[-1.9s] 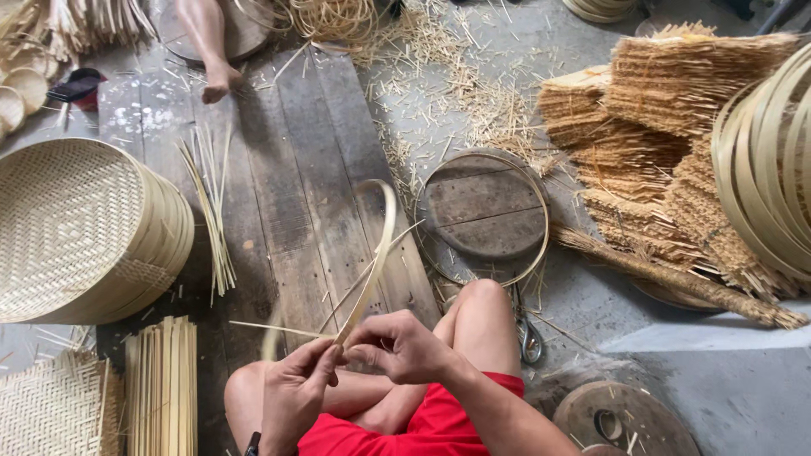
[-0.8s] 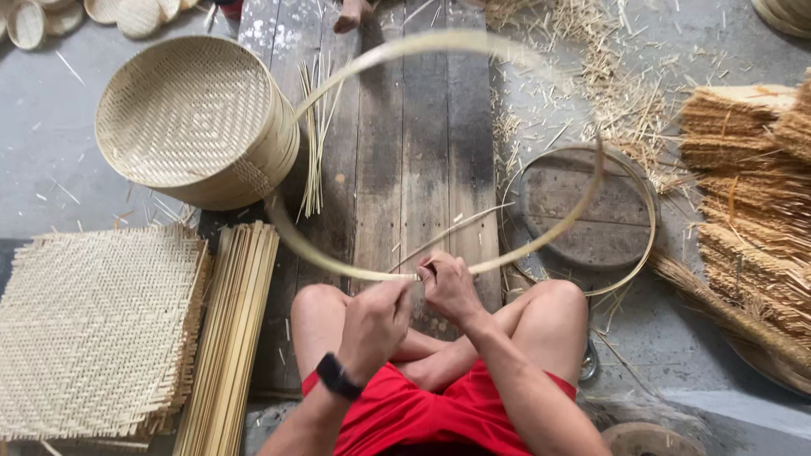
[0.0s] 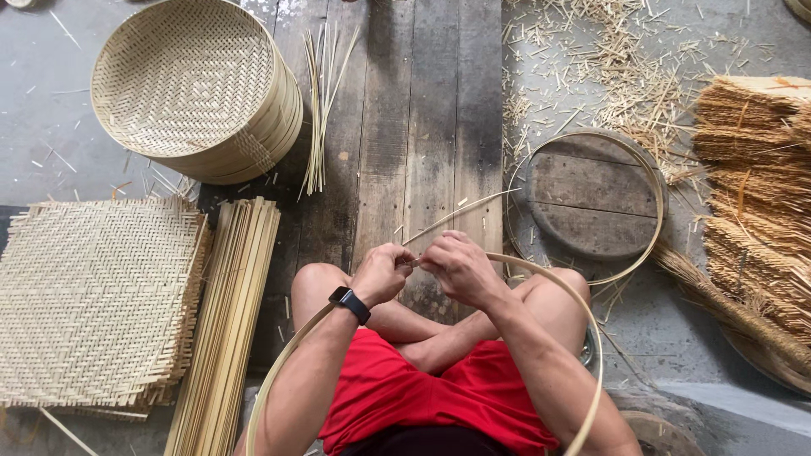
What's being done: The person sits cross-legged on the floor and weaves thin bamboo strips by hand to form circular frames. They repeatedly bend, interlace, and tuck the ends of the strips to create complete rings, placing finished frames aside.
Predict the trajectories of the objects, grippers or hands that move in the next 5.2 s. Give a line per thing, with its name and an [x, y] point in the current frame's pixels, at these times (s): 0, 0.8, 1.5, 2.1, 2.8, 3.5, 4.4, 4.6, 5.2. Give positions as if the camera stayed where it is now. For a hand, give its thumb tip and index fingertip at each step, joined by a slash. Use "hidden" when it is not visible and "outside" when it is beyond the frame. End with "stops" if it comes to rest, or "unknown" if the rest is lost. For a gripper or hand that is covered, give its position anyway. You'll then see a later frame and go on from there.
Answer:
bamboo hoop: [424, 374] [281, 292] [312, 305] [329, 239] [393, 164] [533, 312] [448, 258] [459, 228] [478, 280]
left hand: [423, 258]/[428, 249] [434, 243]/[439, 246] [449, 233]/[439, 257] [461, 274]/[465, 295] [444, 262]/[437, 254] [398, 227]/[399, 241] [326, 209]/[338, 215] [359, 214]/[341, 195] [416, 245]/[431, 267]
right hand: [417, 259]/[419, 256] [442, 261]/[430, 256] [441, 268]/[443, 267] [448, 291]/[449, 287] [461, 269]/[465, 273] [406, 220]/[413, 221] [582, 211]/[565, 211] [555, 218]/[535, 222] [454, 232]/[495, 199]

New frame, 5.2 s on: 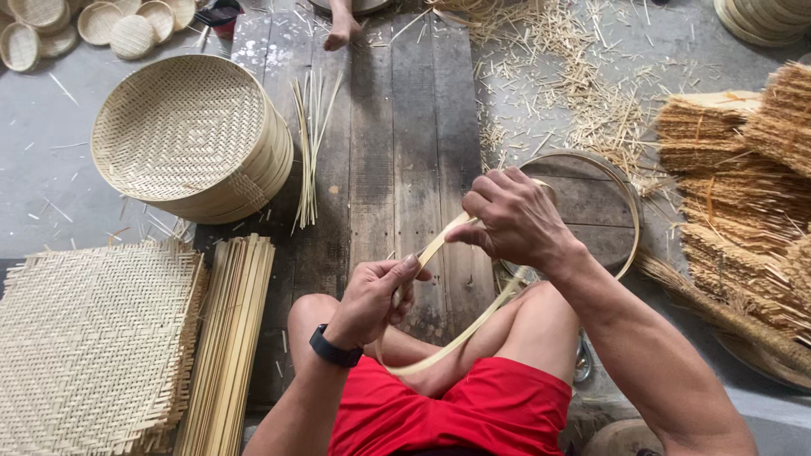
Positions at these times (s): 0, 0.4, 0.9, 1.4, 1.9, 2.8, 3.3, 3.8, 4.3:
bamboo hoop: [463, 279] [473, 270] [500, 236] [542, 194] [594, 199] [588, 201] stops
flat bamboo strip: hidden hidden hidden hidden hidden [315, 308] [391, 236] [344, 225] [348, 243]
flat bamboo strip: hidden hidden hidden hidden hidden [307, 312] [342, 254] [347, 221] [345, 206]
left hand: [406, 258]/[421, 279] [375, 223]/[386, 248] [385, 219]/[397, 241] [358, 222]/[343, 206] [266, 349]/[243, 349] [315, 290]/[301, 273] [353, 259]/[347, 244] [345, 311]/[354, 305] [367, 292]/[372, 289]
right hand: [439, 240]/[475, 209] [429, 200]/[475, 194] [535, 145]/[560, 164] [670, 161]/[650, 180] [609, 242]/[603, 246] [437, 299]/[434, 288] [376, 308]/[373, 318] [332, 287]/[329, 301] [390, 322]/[380, 329]

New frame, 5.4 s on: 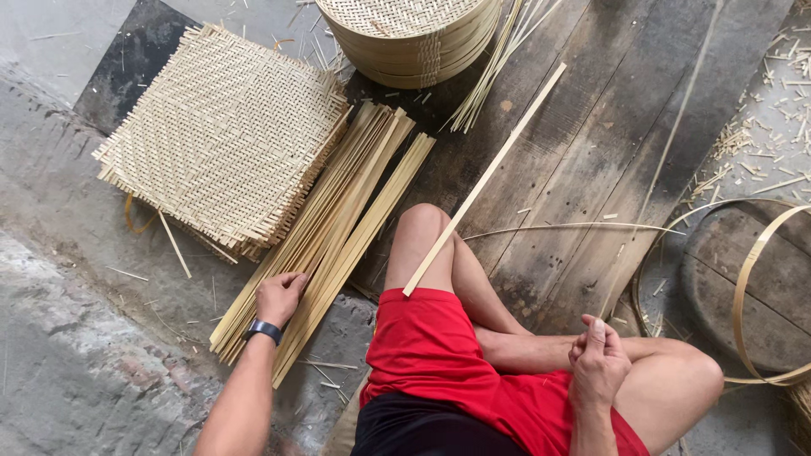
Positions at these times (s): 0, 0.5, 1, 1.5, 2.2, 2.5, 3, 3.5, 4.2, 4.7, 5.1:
flat bamboo strip: [659, 171] [619, 180] [664, 196] [667, 239] [773, 327] [769, 322] [753, 318] [728, 299] [703, 227] [577, 127] [630, 146]
flat bamboo strip: [340, 228] [441, 174] [522, 189] [510, 204] [532, 346] [541, 353] [458, 396] [459, 388] [444, 322] [413, 282] [381, 285]
thin bamboo binding strip: [570, 225] [570, 225] [570, 225] [570, 225] [570, 225] [570, 225] [570, 225] [570, 225] [570, 225] [599, 215] [636, 203]
left hand: [313, 262]/[309, 263] [377, 281]/[391, 280] [496, 258]/[509, 259] [444, 303]/[454, 300] [535, 353]/[539, 341] [549, 353]/[552, 347] [543, 359]/[541, 374] [542, 351]/[546, 363] [534, 284]/[535, 295] [483, 208]/[488, 218] [487, 226]/[490, 223]
right hand: [599, 311]/[588, 309] [555, 305]/[551, 307] [561, 311]/[545, 314] [575, 320]/[552, 309] [639, 348]/[636, 327] [626, 345]/[635, 324] [628, 345]/[623, 325] [625, 327]/[622, 307] [586, 255]/[569, 273] [559, 188]/[548, 188] [560, 188]/[548, 201]

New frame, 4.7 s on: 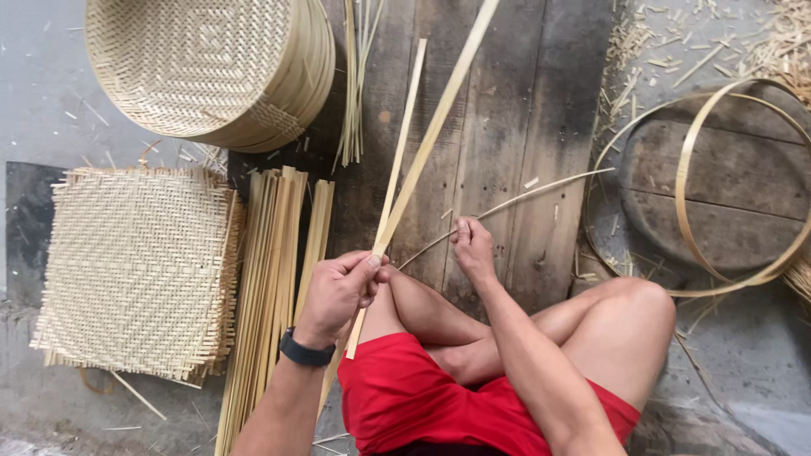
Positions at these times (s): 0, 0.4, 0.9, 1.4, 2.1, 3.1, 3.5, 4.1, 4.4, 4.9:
flat bamboo strip: [433, 132] [492, 132] [448, 133] [446, 115] [599, 152] [690, 200] [677, 222] [787, 355] [759, 205] [587, 146]
flat bamboo strip: [329, 374] [290, 401] [324, 391] [361, 385] [395, 426] outside outside outside outside hidden
thin bamboo binding strip: [501, 206] [507, 209] [507, 209] [554, 241] [497, 343] [472, 333] [458, 251] [575, 288] [384, 305] [483, 433]
left hand: [376, 259]/[389, 262] [384, 279]/[389, 271] [366, 297]/[378, 298] [393, 262]/[410, 268] [461, 318]/[474, 325] [475, 341]/[484, 330] [473, 339]/[478, 336] [493, 408]/[505, 410] [450, 357]/[463, 345] [446, 327]/[447, 331]
right hand: [449, 197]/[442, 197] [438, 209]/[437, 223] [673, 171]/[648, 153] [438, 249]/[437, 242] [500, 321]/[500, 329] [517, 342]/[519, 329] [497, 331]/[494, 332] [462, 342]/[456, 349] [465, 373]/[467, 360] [465, 415]/[471, 403]

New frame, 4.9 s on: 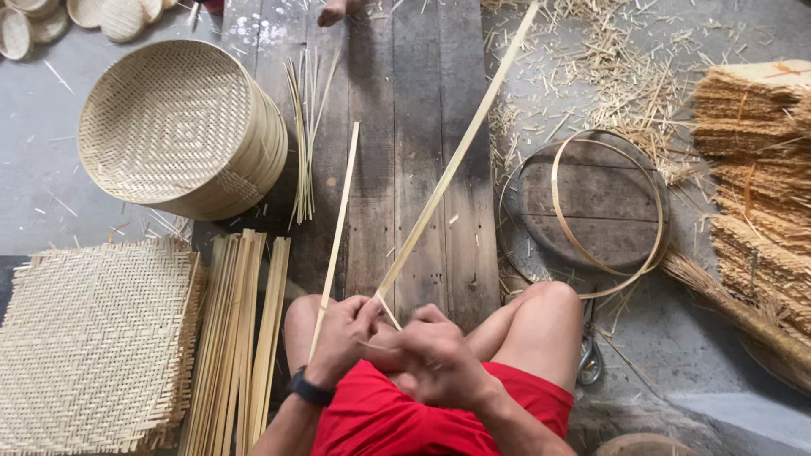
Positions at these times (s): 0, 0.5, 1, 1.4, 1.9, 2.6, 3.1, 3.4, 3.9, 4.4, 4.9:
flat bamboo strip: [460, 152] [577, 223] [486, 205] [622, 257] [555, 185] [542, 188] [513, 167] [492, 121] [212, 158] [536, 328] [586, 214]
flat bamboo strip: hidden hidden hidden [282, 450] [267, 445] [245, 442] [221, 439] [206, 437] [189, 370] [175, 314] [236, 405]
thin bamboo binding strip: [393, 319] [357, 262] [401, 321] [434, 194] [291, 320] [379, 316] [423, 312] [370, 283] [401, 248] [432, 213] [291, 250]
left hand: [384, 309]/[386, 315] [413, 345]/[425, 345] [394, 318]/[397, 330] [431, 363]/[436, 374] [395, 322]/[396, 329] [405, 339]/[417, 340] [391, 317]/[395, 302] [336, 284]/[337, 268] outside/[17, 257] [355, 321]/[362, 316] [374, 322]/[374, 317]
right hand: [397, 355]/[402, 346] [388, 297]/[393, 312] [404, 350]/[404, 341] [399, 316]/[403, 329] [395, 343]/[390, 337] [386, 325]/[389, 320] [422, 328]/[416, 330] [418, 311]/[397, 310] [375, 341]/[368, 333] [359, 312]/[364, 309] [374, 323]/[377, 314]

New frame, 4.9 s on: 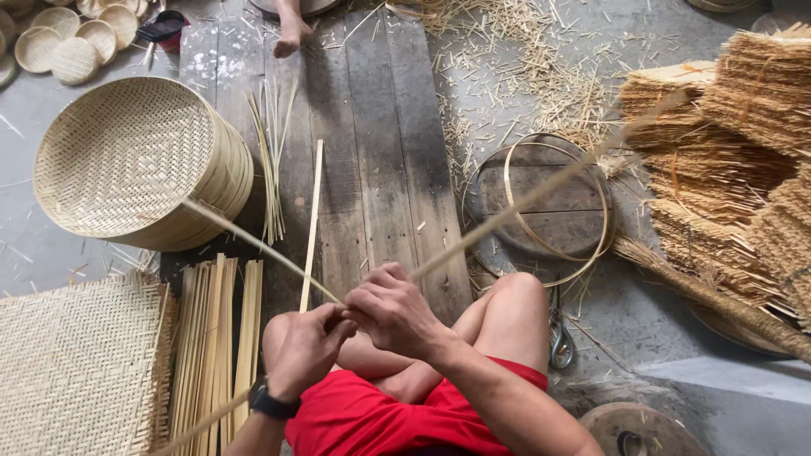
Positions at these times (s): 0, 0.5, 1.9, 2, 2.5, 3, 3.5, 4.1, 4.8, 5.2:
flat bamboo strip: [532, 196] [487, 139] [532, 202] [528, 182] [528, 175] [490, 197] [540, 252] [563, 255] [499, 294] [456, 303]
flat bamboo strip: [222, 412] [245, 445] [226, 391] [207, 401] [247, 440] [232, 442] [210, 403] [227, 375] [271, 357] [289, 352]
thin bamboo binding strip: [266, 250] [323, 241] [409, 340] [423, 343] [389, 278] [500, 248] [664, 223] [601, 229] [487, 240] [448, 296]
left hand: [352, 318]/[352, 313] [369, 293]/[373, 296] [384, 287]/[383, 279] [381, 286]/[381, 277] [397, 304]/[390, 305] [368, 327]/[364, 316] [356, 345]/[348, 333] [154, 378]/[160, 359] [223, 261]/[243, 266] [373, 284]/[372, 301]
right hand: [352, 314]/[354, 304] [387, 292]/[387, 292] [414, 347]/[433, 360] [420, 343]/[438, 355] [390, 257]/[387, 263] [505, 218]/[473, 218] [644, 207]/[652, 190] [726, 196]/[726, 172] [490, 222]/[474, 207] [433, 295]/[391, 288]

